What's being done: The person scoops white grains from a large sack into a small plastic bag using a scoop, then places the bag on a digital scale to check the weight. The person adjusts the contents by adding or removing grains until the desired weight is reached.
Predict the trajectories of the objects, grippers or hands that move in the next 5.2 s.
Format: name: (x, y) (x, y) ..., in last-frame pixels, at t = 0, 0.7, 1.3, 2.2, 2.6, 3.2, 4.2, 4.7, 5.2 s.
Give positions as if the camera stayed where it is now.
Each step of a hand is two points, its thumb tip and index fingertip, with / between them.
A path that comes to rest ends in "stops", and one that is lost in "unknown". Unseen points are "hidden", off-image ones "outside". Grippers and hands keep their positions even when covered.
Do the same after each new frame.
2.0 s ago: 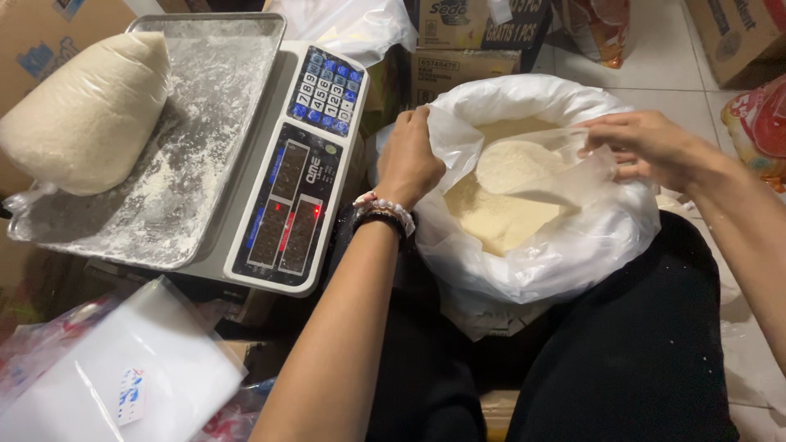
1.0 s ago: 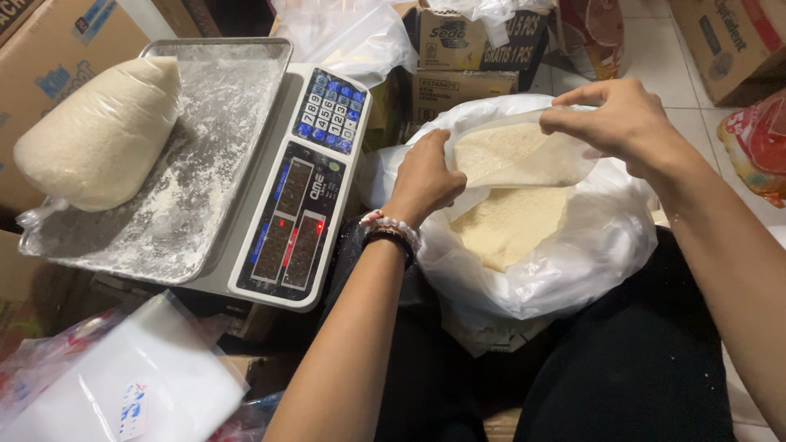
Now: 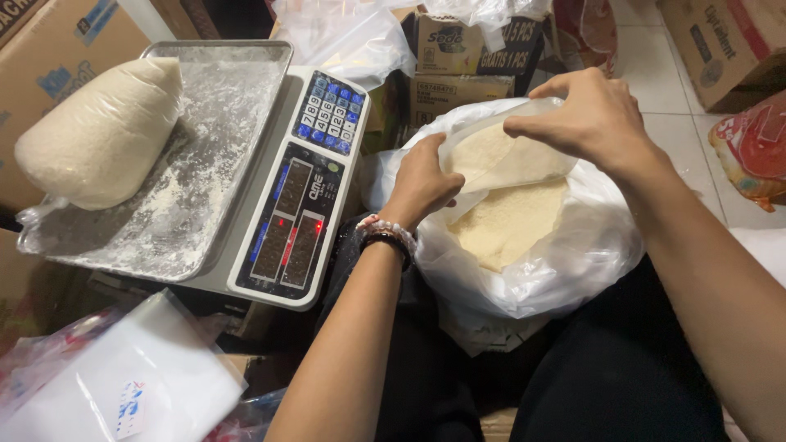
translucent plastic scoop: (506, 152) (489, 127) (483, 113) (482, 99) (483, 105) (482, 169) (513, 148) stops
small clear plastic bag: (452, 196) (442, 178) (444, 167) (446, 150) (435, 158) (435, 131) (462, 116) (472, 124) (465, 137)
left hand: (455, 177)/(441, 135) (446, 155)/(429, 116) (447, 147)/(429, 105) (447, 149)/(426, 107) (437, 150)/(418, 108) (427, 136)/(411, 98) (456, 86)/(439, 36) (462, 110)/(450, 64) (443, 134)/(436, 90)
right hand: (510, 133)/(538, 99) (485, 109)/(518, 66) (483, 94)/(513, 43) (474, 94)/(512, 30) (482, 93)/(532, 46) (479, 194)/(486, 142) (492, 58)/(492, 63) (510, 64)/(509, 69) (503, 98)/(556, 73)

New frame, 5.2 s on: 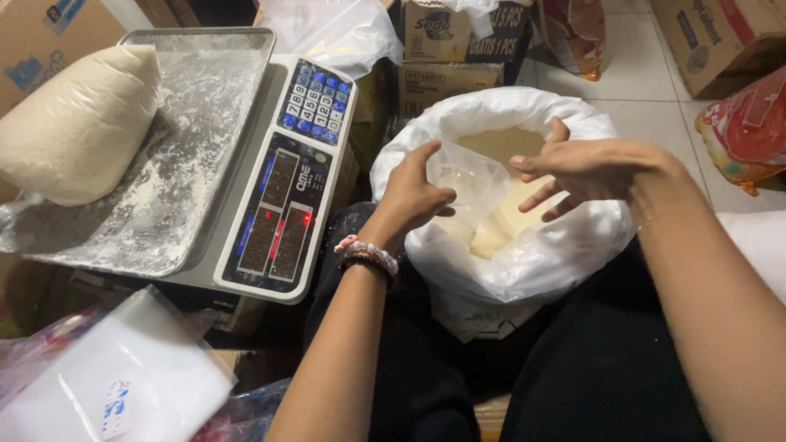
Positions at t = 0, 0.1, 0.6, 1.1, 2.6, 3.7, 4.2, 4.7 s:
translucent plastic scoop: (518, 211) (518, 211) (501, 224) (505, 227) (507, 222) (536, 175) (542, 132) (534, 132)
left hand: (446, 195)/(438, 143) (443, 199)/(433, 148) (445, 197)/(434, 148) (448, 197)/(436, 147) (448, 197)/(437, 151) (447, 184)/(432, 145) (475, 192)/(443, 140) (460, 182)/(444, 142)
right hand: (511, 162)/(566, 128) (521, 174)/(565, 124) (476, 236)/(457, 178) (486, 231)/(491, 156) (513, 223)/(513, 200) (569, 129)/(559, 128) (586, 90)/(580, 98) (568, 90)/(569, 97)

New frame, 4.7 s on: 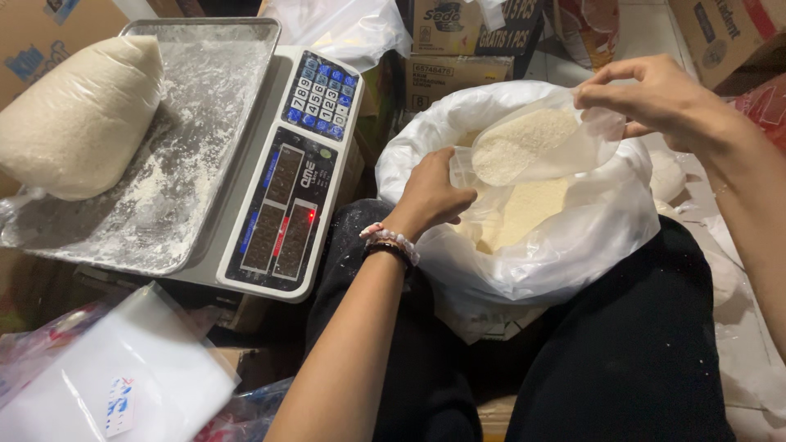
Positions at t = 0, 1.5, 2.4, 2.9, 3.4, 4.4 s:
translucent plastic scoop: (544, 142) (546, 145) (545, 141) (546, 140) (547, 136) (549, 124)
left hand: (466, 192)/(450, 149) (475, 200)/(459, 156) (476, 207)/(459, 156) (474, 208)/(457, 155) (476, 203)/(458, 148) (472, 198)/(456, 148)
right hand: (581, 98)/(581, 104) (566, 113)/(595, 84) (554, 113)/(598, 71) (552, 108)/(596, 69) (554, 103)/(600, 58) (549, 95)/(595, 55)

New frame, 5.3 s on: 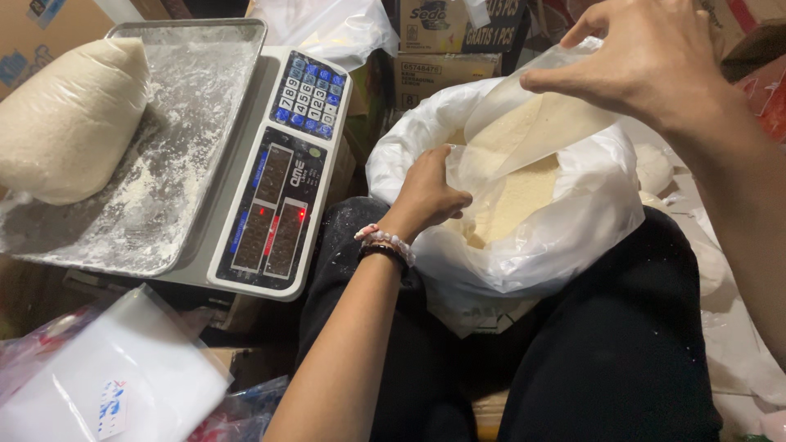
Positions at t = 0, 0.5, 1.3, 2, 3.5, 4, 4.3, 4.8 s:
translucent plastic scoop: (538, 120) (532, 120) (526, 111) (519, 107) (507, 115) (532, 113) (504, 140) (502, 185)
small clear plastic bag: (474, 194) (472, 192) (469, 185) (469, 185) (467, 181) (468, 177) (462, 180) (469, 171)
left hand: (465, 199)/(446, 147) (462, 196)/(445, 146) (458, 191)/(443, 142) (457, 191)/(441, 143) (459, 170)/(436, 145) (439, 172)/(446, 156) (439, 170)/(446, 152) (454, 164)/(450, 132)
right hand: (534, 88)/(580, 41) (527, 85)/(576, 37) (516, 78)/(563, 25) (510, 85)/(557, 30) (505, 94)/(548, 40) (534, 131)/(591, 37) (518, 162)/(515, 80) (472, 166)/(482, 144)

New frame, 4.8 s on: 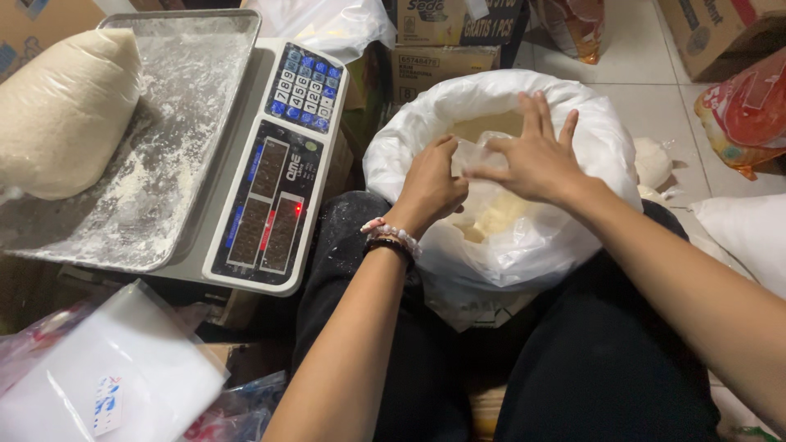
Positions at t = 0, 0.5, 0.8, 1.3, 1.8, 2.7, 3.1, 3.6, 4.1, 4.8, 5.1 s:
translucent plastic scoop: (511, 196) (514, 200) (514, 200) (511, 200) (503, 208) (512, 200) (525, 179) (553, 127) (541, 113) stops
left hand: (462, 176)/(457, 142) (448, 184)/(448, 133) (445, 183)/(444, 133) (446, 183)/(442, 132) (444, 184)/(438, 136) (465, 171)/(446, 127) (454, 170)/(442, 129) (471, 180)/(441, 131) (461, 168)/(446, 129) stops
right hand: (479, 176)/(489, 152) (493, 161)/(504, 153) (507, 145)/(484, 115) (502, 170)/(489, 123) (515, 206)/(494, 172) (520, 203)/(519, 160) (544, 151)/(547, 117) (607, 100)/(609, 69) (589, 80)/(619, 42) (582, 82)/(623, 22) (578, 84)/(623, 21)

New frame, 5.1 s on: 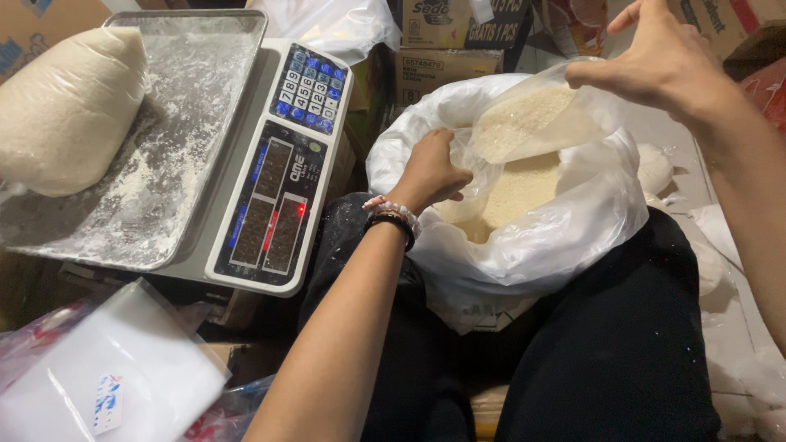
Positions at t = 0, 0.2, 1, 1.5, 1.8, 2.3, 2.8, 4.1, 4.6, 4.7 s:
right hand: (582, 89)/(628, 27) (580, 89)/(629, 24) (574, 76)/(632, 13) (571, 77)/(632, 6) (568, 78)/(628, 6) (562, 74)/(627, 1) (560, 75)/(627, 13) (552, 75)/(623, 26) (549, 77)/outside (550, 77)/(616, 0)

